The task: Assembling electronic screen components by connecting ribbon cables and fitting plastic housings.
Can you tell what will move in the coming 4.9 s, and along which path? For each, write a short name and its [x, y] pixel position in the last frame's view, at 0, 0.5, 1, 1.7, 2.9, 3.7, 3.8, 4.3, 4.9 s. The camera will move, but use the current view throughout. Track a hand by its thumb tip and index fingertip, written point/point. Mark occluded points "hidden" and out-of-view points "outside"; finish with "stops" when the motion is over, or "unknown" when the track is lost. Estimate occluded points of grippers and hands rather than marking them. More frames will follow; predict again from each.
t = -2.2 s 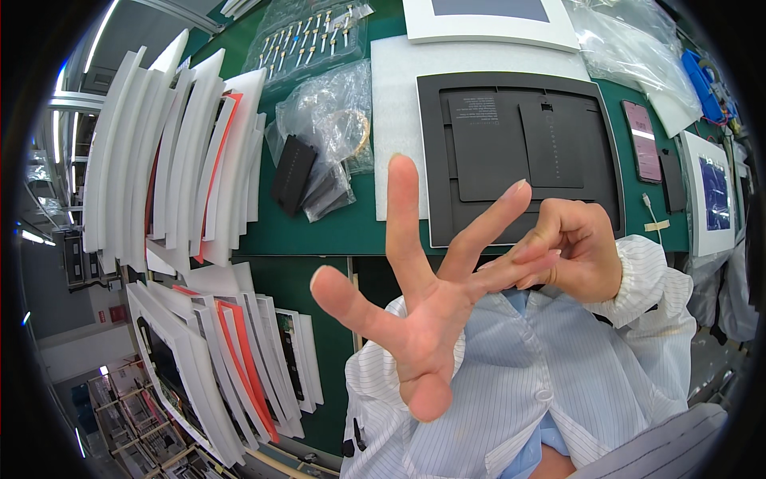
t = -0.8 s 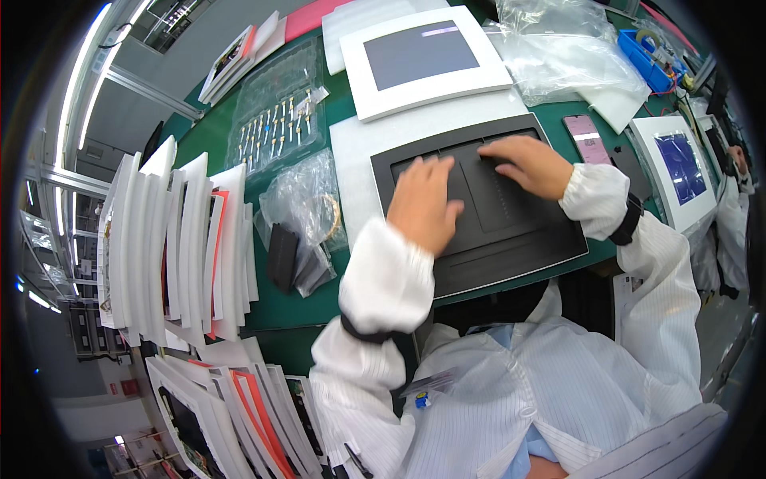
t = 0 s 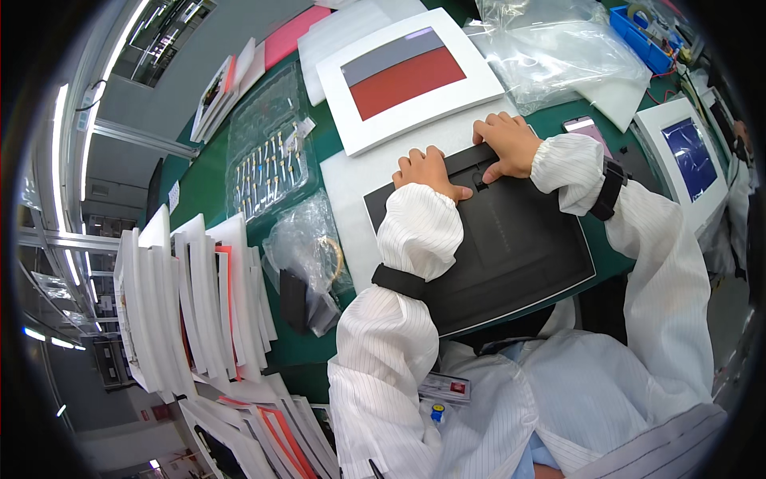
white screen frame with red display film: hidden hidden hidden hidden [415, 229] [462, 209] [462, 208] [458, 207] [456, 209]
left hand: [465, 195]/[434, 160] [463, 200]/[431, 157] [455, 287]/[439, 254] [448, 325]/[425, 302] [376, 341]/[348, 316] [381, 279]/[389, 288] [381, 276]/[389, 288] [382, 271]/[379, 284] [380, 273]/[378, 285]
right hand: [488, 180]/[480, 141] [481, 184]/[476, 141] [553, 206]/[561, 180] [569, 195]/[575, 173] [522, 188]/[510, 179] [533, 170]/[538, 162] [534, 169]/[540, 161] [531, 177]/[540, 156] [530, 184]/[539, 160]

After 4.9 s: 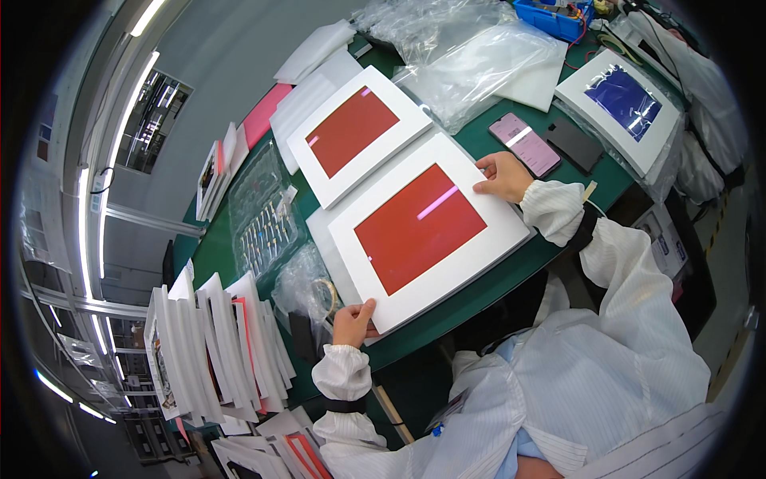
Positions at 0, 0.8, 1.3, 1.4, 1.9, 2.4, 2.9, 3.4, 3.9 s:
left hand: [371, 298]/[374, 311] [373, 301]/[368, 304] [366, 302]/[364, 303] [353, 300]/[351, 298] [337, 251]/[334, 246] [337, 251]/[335, 247] [279, 272]/[264, 271] [314, 248]/[307, 240] [332, 253]/[330, 247]
right hand: [478, 190]/[483, 167] [478, 189]/[483, 167] [491, 196]/[491, 170] [507, 203]/[504, 177] [532, 215]/[533, 214] [538, 214]/[539, 211] [417, 362]/[366, 334] [481, 266]/[463, 258] [533, 208]/[532, 198]

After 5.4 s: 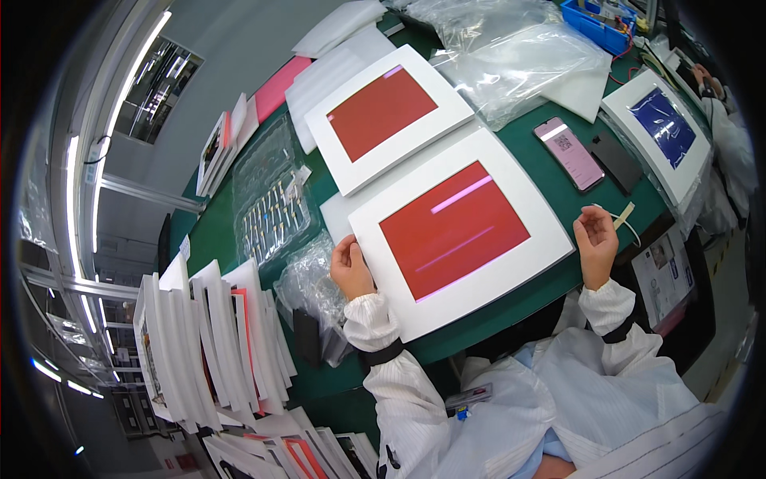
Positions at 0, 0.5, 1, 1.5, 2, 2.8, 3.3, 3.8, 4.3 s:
left hand: [352, 246]/[350, 239] [352, 248]/[352, 240] [349, 249]/[349, 242] [349, 248]/[348, 241] [359, 257]/[347, 245] [398, 297]/[366, 280] [380, 306]/[356, 290] [375, 310]/[347, 290] [361, 308]/[337, 293]
right hand: [575, 224]/[582, 210] [573, 227]/[579, 214] [573, 229]/[578, 212] [573, 227]/[578, 212] [556, 218]/[556, 211] [538, 201]/[543, 215] [543, 204]/[540, 215] [538, 211]/[533, 214] [536, 225]/[528, 217]

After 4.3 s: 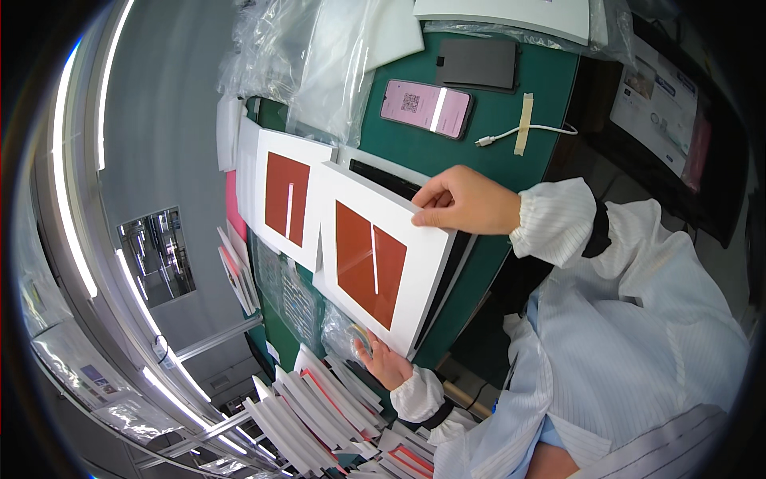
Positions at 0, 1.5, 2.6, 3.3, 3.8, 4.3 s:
white screen frame with red display film: [369, 263] [375, 288] [368, 273] [316, 289] [345, 165] [357, 124]
left hand: [373, 342]/[356, 338] [368, 359]/[358, 359] [364, 375]/[339, 375] [319, 389]/[276, 384] [446, 281]/[430, 271] [505, 229]/[488, 215]
right hand: [418, 229]/[421, 213] [477, 305]/[446, 238] [499, 225]/[472, 189] [457, 256]/[417, 224] [468, 237]/[451, 223] [484, 219]/[473, 205]

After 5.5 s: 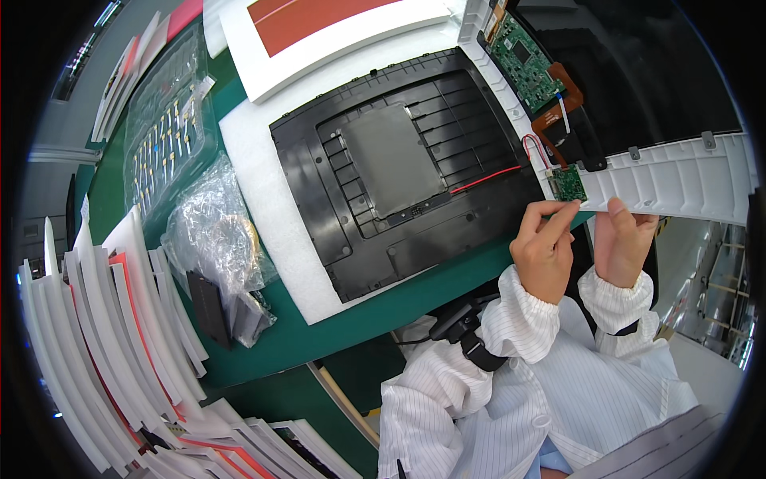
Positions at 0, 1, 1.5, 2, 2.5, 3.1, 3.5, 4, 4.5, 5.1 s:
white screen frame with red display film: [628, 78] [626, 79] [621, 70] [612, 53] [608, 48] [579, 43] [588, 43] [465, 112] [405, 160] [405, 157]
left hand: [562, 220]/[573, 202] [561, 217]/[573, 202] [562, 216]/[573, 201] [562, 213]/[571, 200] [562, 211]/[569, 198] [513, 230]/[505, 202] [520, 217]/[515, 192] [330, 256]/[333, 172] [307, 257]/[297, 236] [309, 250]/[302, 231]
right hand: [613, 206]/[630, 181] [610, 208]/[625, 184] [608, 202]/[626, 182] [603, 199]/[618, 181] [601, 196]/[614, 177] [580, 203]/[590, 168] [583, 197]/[592, 166] [550, 227]/[559, 170] [472, 246]/[443, 240] [473, 247]/[436, 245]

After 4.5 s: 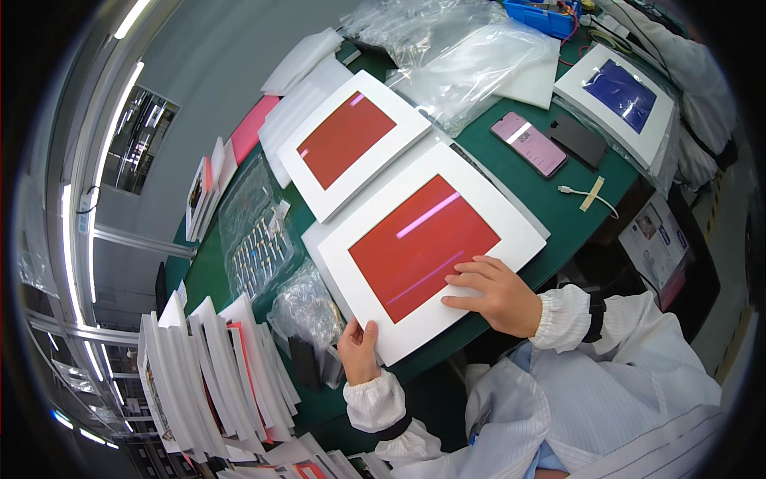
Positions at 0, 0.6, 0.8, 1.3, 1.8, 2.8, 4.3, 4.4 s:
left hand: [372, 321]/[366, 309] [374, 317]/[369, 306] [372, 317]/[368, 307] [374, 315]/[369, 304] [385, 316]/[373, 306] [382, 319]/[367, 305] [398, 307]/[377, 290] unknown
right hand: [480, 296]/[451, 296] [481, 297]/[448, 300] [478, 298]/[448, 300] [482, 293]/[451, 295] [508, 240]/[497, 204] [513, 218]/[506, 192] [519, 218]/[512, 195] [520, 218]/[513, 195]

